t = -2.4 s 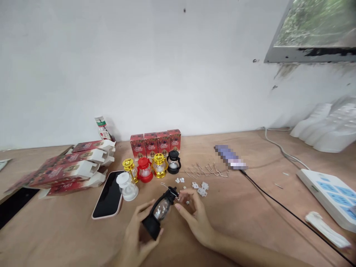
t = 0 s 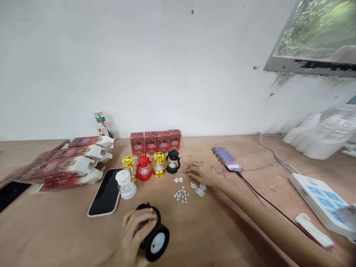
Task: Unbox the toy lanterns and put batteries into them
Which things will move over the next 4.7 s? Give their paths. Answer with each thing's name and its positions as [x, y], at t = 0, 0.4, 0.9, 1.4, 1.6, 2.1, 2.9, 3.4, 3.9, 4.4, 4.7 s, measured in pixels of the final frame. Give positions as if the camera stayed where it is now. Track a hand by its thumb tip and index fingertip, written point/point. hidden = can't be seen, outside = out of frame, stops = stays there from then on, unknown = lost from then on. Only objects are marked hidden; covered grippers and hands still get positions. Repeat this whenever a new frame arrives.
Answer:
black toy lantern: [151, 233] [155, 215] [159, 209] [161, 208] [162, 207] [160, 201] stops
left hand: [151, 237]/[156, 224] [152, 216]/[159, 204] [162, 212]/[166, 197] [163, 213]/[163, 201] [164, 211]/[163, 198] [160, 205]/[161, 192] [161, 209]/[163, 198] [163, 209]/[163, 198] [161, 207]/[162, 196] stops
right hand: [189, 172]/[187, 173] [189, 184]/[184, 183] [171, 206]/[168, 207] [181, 182]/[178, 187] [183, 174]/[182, 178] [177, 188]/[174, 188] [173, 204]/[169, 205] [174, 204]/[170, 206] [174, 202]/[171, 206] [199, 189]/[194, 188] [202, 190]/[198, 191]

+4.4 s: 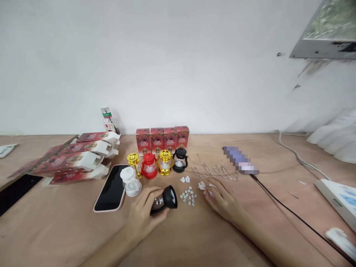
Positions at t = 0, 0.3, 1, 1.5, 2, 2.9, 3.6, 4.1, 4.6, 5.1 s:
black toy lantern: [164, 201] [165, 203] [167, 205] [169, 207] [169, 207] [169, 208] [170, 203] [176, 194] [171, 188] [150, 177]
left hand: [164, 204]/[164, 193] [166, 206]/[166, 196] [167, 208]/[168, 198] [169, 211]/[170, 200] [170, 214]/[170, 198] [170, 213]/[170, 200] [170, 207]/[171, 196] [172, 194]/[174, 190] [172, 186]/[172, 188] [160, 192]/[167, 181]
right hand: [208, 190]/[202, 189] [210, 192]/[207, 192] [181, 201]/[179, 204] [182, 204]/[179, 206] [183, 202]/[179, 202] [182, 204]/[179, 206] [186, 193]/[185, 197] [186, 196]/[183, 200] [186, 199]/[182, 199] [183, 201]/[181, 204]

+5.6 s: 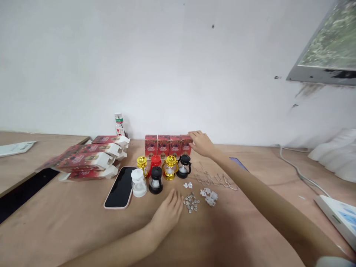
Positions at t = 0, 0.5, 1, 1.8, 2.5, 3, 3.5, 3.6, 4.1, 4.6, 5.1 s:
red lantern box: [186, 145] [193, 148] [191, 196] [171, 207] hidden hidden [142, 228] [151, 224] [157, 222] [159, 231] [157, 251]
bronze toy lantern: hidden hidden hidden hidden hidden [183, 177] [177, 182] stops
left hand: [178, 209]/[182, 199] [176, 207]/[178, 191] [174, 226]/[174, 188] [149, 201]/[156, 206] unknown
right hand: [191, 144]/[186, 138] [193, 148]/[193, 139] [209, 197]/[205, 182] [202, 216]/[192, 221] [193, 204]/[191, 218] [207, 169]/[204, 174] [181, 171]/[180, 171] [182, 179]/[180, 180] [187, 218]/[182, 202] [184, 223]/[173, 216] outside/[177, 254]

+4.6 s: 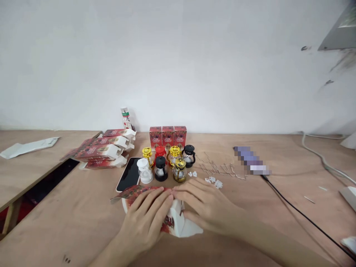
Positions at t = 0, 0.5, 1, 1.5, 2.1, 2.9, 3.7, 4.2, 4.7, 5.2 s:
red lantern box: [157, 210] [155, 225] [134, 217] [143, 206] [86, 175] [83, 184] stops
bronze toy lantern: [179, 171] [179, 171] [179, 171] [179, 171] [179, 171] [180, 172] [172, 193] [174, 200] [168, 198] [173, 204]
thin wire lantern handle: hidden hidden hidden hidden hidden hidden hidden hidden [184, 179] [191, 190]
left hand: [163, 215]/[172, 198] [152, 231]/[159, 230] [119, 225]/[132, 214] [153, 209]/[150, 193] [103, 183]/[111, 170] [154, 222]/[170, 209] [176, 210]/[169, 188] [174, 209]/[171, 197] [168, 209]/[161, 197] [172, 212]/[166, 206]
right hand: [182, 205]/[172, 199] [193, 246]/[172, 228] [183, 250]/[167, 250] [174, 239]/[162, 228] [185, 236]/[166, 234] [185, 175]/[175, 169] [190, 200]/[186, 196] [176, 205]/[182, 206] [189, 175]/[190, 183] [188, 180]/[189, 189]

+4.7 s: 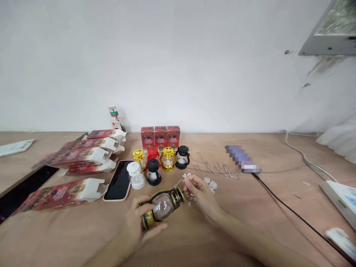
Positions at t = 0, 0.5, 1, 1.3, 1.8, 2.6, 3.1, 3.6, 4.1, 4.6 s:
bronze toy lantern: [162, 208] [167, 213] [174, 230] [162, 213] [159, 214] [157, 218] [159, 230] [159, 214] [157, 213] [156, 216]
thin wire lantern handle: [179, 183] [187, 196] [199, 221] [211, 170] [207, 159] hidden hidden hidden hidden hidden
left hand: [162, 219]/[154, 206] [167, 222]/[160, 215] [171, 243]/[162, 223] [163, 222]/[151, 206] [158, 219]/[154, 204] [158, 217]/[159, 205] [164, 234]/[169, 207] [155, 223]/[163, 197] [156, 221]/[164, 195] [157, 228]/[165, 197]
right hand: [184, 179]/[185, 188] [184, 185]/[184, 194] [196, 203]/[195, 212] [223, 160]/[220, 167] [207, 154]/[205, 157] [188, 189]/[184, 190] [168, 226]/[163, 230] [190, 173]/[189, 176] [174, 205]/[172, 207] [178, 224]/[167, 218]

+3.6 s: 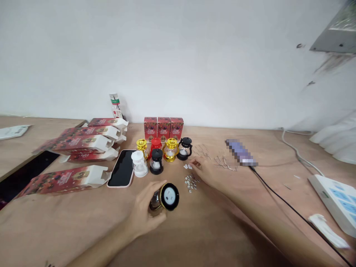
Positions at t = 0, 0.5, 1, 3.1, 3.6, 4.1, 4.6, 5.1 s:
bronze toy lantern: [164, 199] [163, 197] [162, 200] hidden hidden [180, 188] [175, 191] [172, 193]
right hand: [191, 163]/[190, 166] [179, 191]/[177, 192] [183, 207]/[171, 202] [139, 216]/[145, 221] [82, 251]/[106, 246] [151, 206]/[152, 202] [190, 187]/[186, 188] [189, 190]/[183, 191]

